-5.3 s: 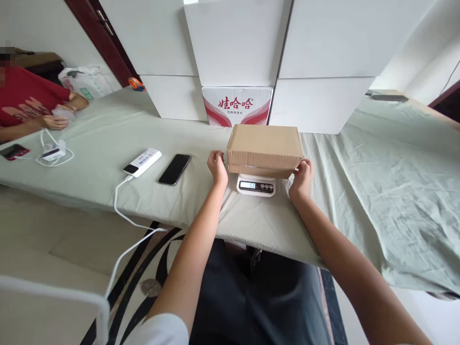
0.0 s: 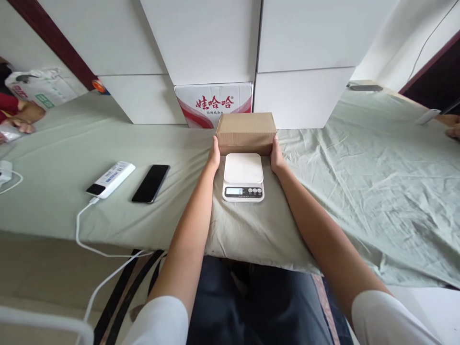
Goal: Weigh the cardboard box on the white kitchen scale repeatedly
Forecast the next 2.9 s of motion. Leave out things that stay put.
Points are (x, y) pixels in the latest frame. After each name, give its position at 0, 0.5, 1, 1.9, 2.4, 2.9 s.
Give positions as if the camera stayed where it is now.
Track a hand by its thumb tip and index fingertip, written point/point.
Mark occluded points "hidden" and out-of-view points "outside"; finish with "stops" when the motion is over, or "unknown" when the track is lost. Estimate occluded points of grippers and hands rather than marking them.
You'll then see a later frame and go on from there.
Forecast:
brown cardboard box: (246, 132) (248, 131) (244, 152) stops
left hand: (211, 132)/(224, 132) (196, 146)/(215, 146) (200, 163)/(210, 178) (201, 162)/(212, 172) (197, 161)/(212, 158) (185, 159)/(209, 152)
right hand: (275, 134)/(263, 132) (293, 138)/(273, 127) (280, 162)/(268, 151) (279, 163)/(273, 150) unknown

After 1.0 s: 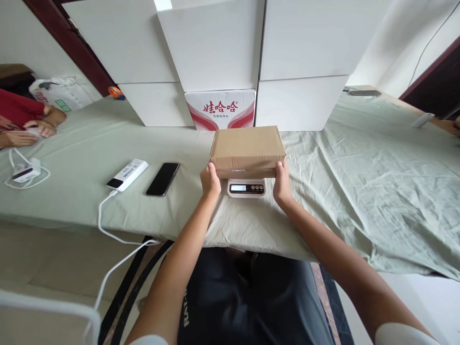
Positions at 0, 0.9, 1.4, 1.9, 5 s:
brown cardboard box: (247, 151) (248, 152) (248, 151) (248, 151) (246, 133)
left hand: (208, 160)/(215, 174) (209, 159)/(218, 169) (205, 159)/(218, 156) (195, 157)/(215, 152) unknown

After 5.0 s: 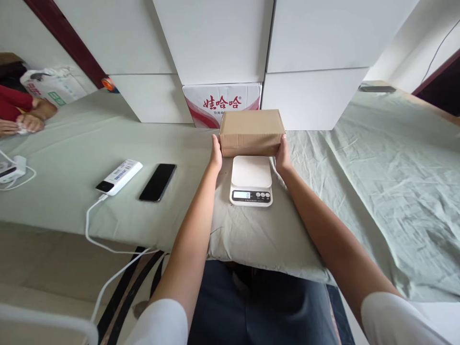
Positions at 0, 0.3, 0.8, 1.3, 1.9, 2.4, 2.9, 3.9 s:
brown cardboard box: (251, 132) (256, 133) (257, 151) stops
right hand: (286, 132)/(270, 131) (301, 136)/(280, 132) (301, 161)/(279, 153) (299, 162)/(277, 156) (307, 161)/(286, 148) (311, 158)/(290, 145) (308, 159)/(287, 145) (306, 158)/(283, 148)

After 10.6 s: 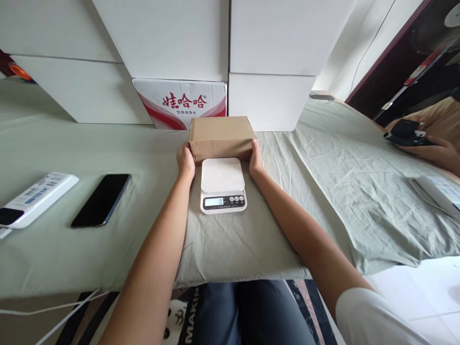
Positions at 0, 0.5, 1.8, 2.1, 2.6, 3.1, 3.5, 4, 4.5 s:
brown cardboard box: (222, 137) (218, 138) (215, 127) (222, 148) (224, 154) stops
left hand: (182, 136)/(190, 150) (176, 136)/(188, 150) (160, 133)/(182, 128) (163, 164)/(186, 155) (168, 168)/(188, 160) (166, 165)/(189, 163) (140, 163)/(163, 149) (132, 163)/(167, 149) (124, 163)/(162, 150)

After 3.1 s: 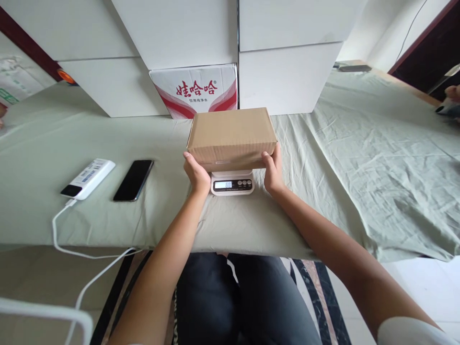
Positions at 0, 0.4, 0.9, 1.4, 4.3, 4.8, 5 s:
brown cardboard box: (231, 139) (232, 139) (232, 139) (232, 139) (231, 122) stops
left hand: (179, 149)/(201, 149) (159, 148)/(178, 136) (153, 149)/(182, 136) (147, 148)/(177, 137) (190, 126)/(205, 122) (193, 130)/(209, 127) (193, 127)/(209, 126)
right hand: (263, 151)/(260, 133) (279, 146)/(278, 128) (289, 142)/(281, 130) (278, 145)/(263, 135) unknown

